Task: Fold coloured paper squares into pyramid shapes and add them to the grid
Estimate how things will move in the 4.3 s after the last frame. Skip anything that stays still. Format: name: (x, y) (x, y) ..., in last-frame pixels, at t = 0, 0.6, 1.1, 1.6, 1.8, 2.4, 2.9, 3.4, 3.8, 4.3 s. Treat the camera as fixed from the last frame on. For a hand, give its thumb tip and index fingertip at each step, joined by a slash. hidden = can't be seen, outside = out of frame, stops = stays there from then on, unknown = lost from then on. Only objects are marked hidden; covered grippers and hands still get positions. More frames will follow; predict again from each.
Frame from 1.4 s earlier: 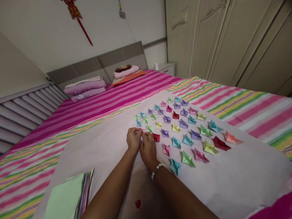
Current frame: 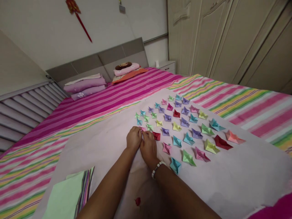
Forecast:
left hand: (140, 130)/(143, 130) (140, 132)/(143, 132) (138, 130)/(142, 129) (139, 133)/(145, 131) (140, 133)/(145, 132) (119, 157)/(124, 153) outside outside/(71, 202) (75, 217)/(74, 201) (73, 218)/(73, 203)
right hand: (145, 139)/(141, 131) (146, 138)/(141, 131) (145, 140)/(142, 131) (145, 138)/(141, 131) (146, 139)/(141, 131) (145, 140)/(140, 133) (135, 145)/(132, 138) (94, 216)/(82, 205) (87, 216)/(77, 203) (88, 218)/(75, 209)

